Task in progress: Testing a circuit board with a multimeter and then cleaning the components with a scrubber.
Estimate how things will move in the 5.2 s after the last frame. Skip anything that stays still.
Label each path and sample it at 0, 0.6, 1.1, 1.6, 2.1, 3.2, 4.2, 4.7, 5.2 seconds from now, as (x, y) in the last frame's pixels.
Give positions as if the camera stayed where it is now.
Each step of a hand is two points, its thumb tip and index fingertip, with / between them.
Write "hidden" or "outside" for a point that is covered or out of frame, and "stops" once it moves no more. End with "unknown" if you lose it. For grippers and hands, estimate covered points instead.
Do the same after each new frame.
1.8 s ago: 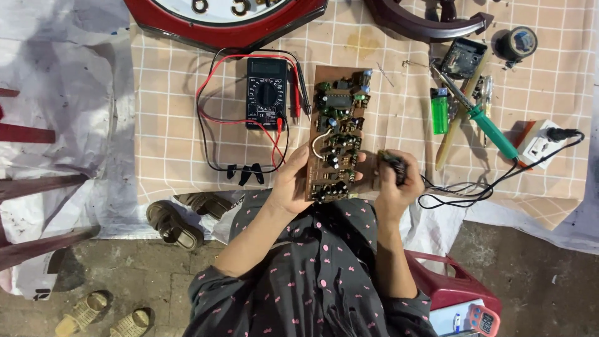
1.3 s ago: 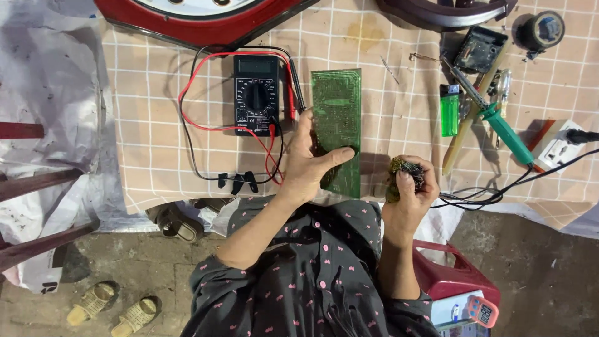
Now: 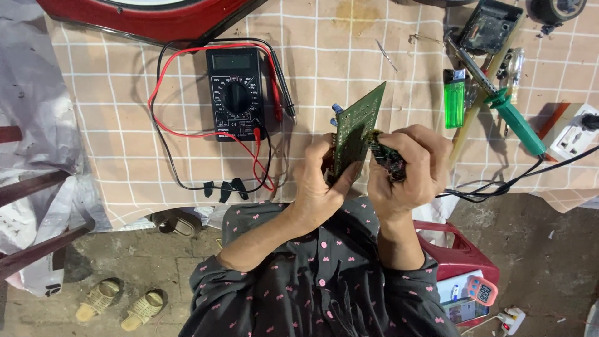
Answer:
green and brown circuit board: (355, 136) (355, 147) (360, 158) (359, 169) (353, 177) (323, 174) (314, 163) (329, 165) (332, 163)
dark wire scrubber: (387, 157) (378, 155) (402, 149) (395, 155) (416, 159) (392, 187) (412, 212) (375, 216) (370, 216)
left hand: (366, 163)/(341, 141) (363, 172)/(344, 146) (361, 181)/(347, 152) (357, 188)/(343, 156) (350, 197)/(329, 160) (312, 188)/(303, 148) (298, 177)/(290, 141) (312, 182)/(305, 140) (316, 181)/(310, 139)
right hand: (384, 132)/(383, 134) (390, 135)/(368, 134) (416, 125)/(394, 125) (402, 129)/(378, 127) (425, 135)/(410, 134) (387, 172)/(382, 171) (396, 201)/(398, 197) (371, 197)/(364, 200) (372, 199)/(357, 199)

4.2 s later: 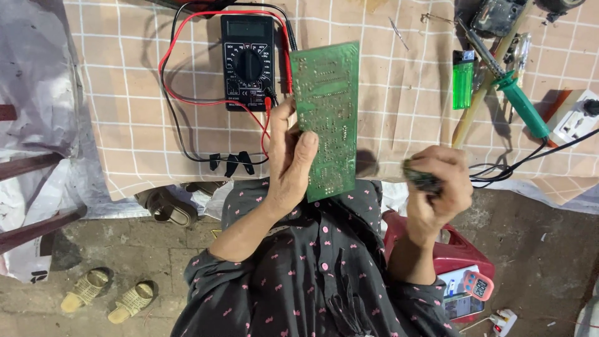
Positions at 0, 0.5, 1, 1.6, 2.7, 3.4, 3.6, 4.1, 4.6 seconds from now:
green and brown circuit board: (328, 124) (345, 119) (349, 118) (366, 123) (320, 101) (321, 109) (317, 107) (317, 103) (312, 102)
dark wire scrubber: (422, 179) (386, 181) (381, 181) (404, 174) (433, 192) (379, 185) (407, 184) (345, 212) (396, 187)
left hand: (311, 137)/(304, 102) (329, 135)/(322, 95) (333, 134)/(328, 95) (354, 137)/(342, 96) (302, 117)/(294, 80) (311, 141)/(289, 105) (305, 136)/(284, 101) (311, 133)/(287, 98) (297, 118)/(280, 83)
right hand: (406, 168)/(408, 164) (383, 162)/(376, 165) (383, 165)/(369, 163) (401, 163)/(396, 158) (435, 179)/(440, 179) (378, 168)/(375, 166) (398, 167)/(397, 167) (335, 199)/(341, 195) (385, 178)/(388, 172)

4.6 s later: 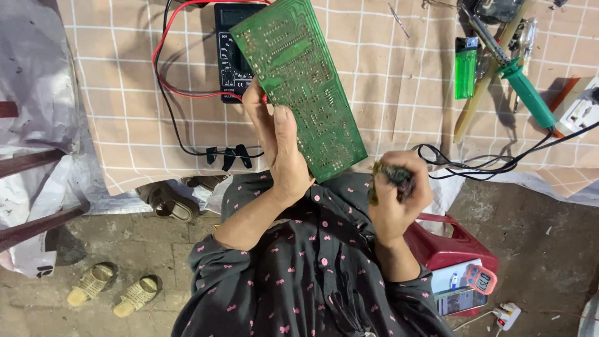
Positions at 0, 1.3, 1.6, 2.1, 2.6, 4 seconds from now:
green and brown circuit board: (305, 92) (343, 124) (344, 123) (358, 135) (356, 136) (369, 162)
dark wire scrubber: (394, 180) (395, 156) (399, 165) (406, 152) (414, 152) (433, 129)
left hand: (289, 108)/(272, 73) (327, 143)/(317, 107) (324, 144)/(317, 109) (338, 152)/(337, 126) (340, 154)/(337, 131) (354, 174)/(351, 159)
right hand: (382, 170)/(386, 164) (374, 150)/(380, 143) (385, 157)/(389, 152) (382, 141)/(394, 138) (391, 142)/(401, 140) (411, 112)/(425, 105)

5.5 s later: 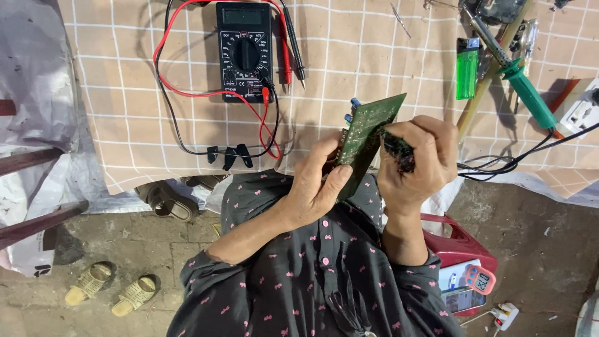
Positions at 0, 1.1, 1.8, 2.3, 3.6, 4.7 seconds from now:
green and brown circuit board: (364, 148) (361, 147) (373, 58) (366, 42) (382, 87) (378, 105)
dark wire scrubber: (398, 150) (407, 170) (429, 131) (427, 131) (423, 140) (421, 125)
left hand: (355, 170)/(342, 136) (342, 160)/(344, 133) (359, 51)/(362, 30) (350, 30)/(342, 4) (343, 95)/(348, 57) (351, 113)/(357, 75)
right hand: (399, 126)/(391, 127) (386, 147)/(390, 148) (422, 113)/(427, 116) (418, 115)/(426, 114) (403, 118)/(410, 119) (407, 106)/(413, 107)

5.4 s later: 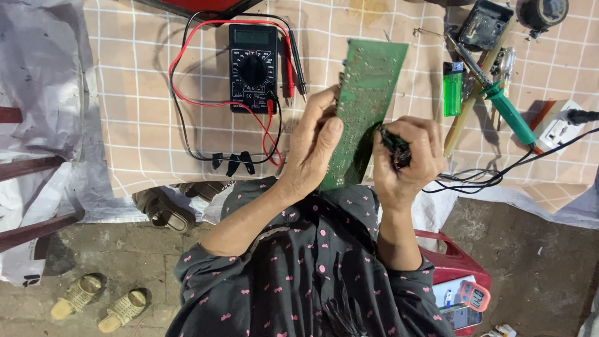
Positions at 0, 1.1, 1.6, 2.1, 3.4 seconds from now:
green and brown circuit board: (360, 116) (323, 130) (315, 138) (317, 141) (355, 149)
dark wire scrubber: (395, 148) (415, 174) (414, 181) (415, 181) (386, 173)
left hand: (334, 123)/(345, 96) (295, 134)/(300, 102) (288, 135)/(294, 106) (290, 137)/(294, 109) (333, 157)/(343, 126)
right hand: (378, 129)/(387, 125) (410, 157)/(412, 153) (414, 167)/(416, 162) (414, 167)/(418, 160) (382, 155)/(384, 150)

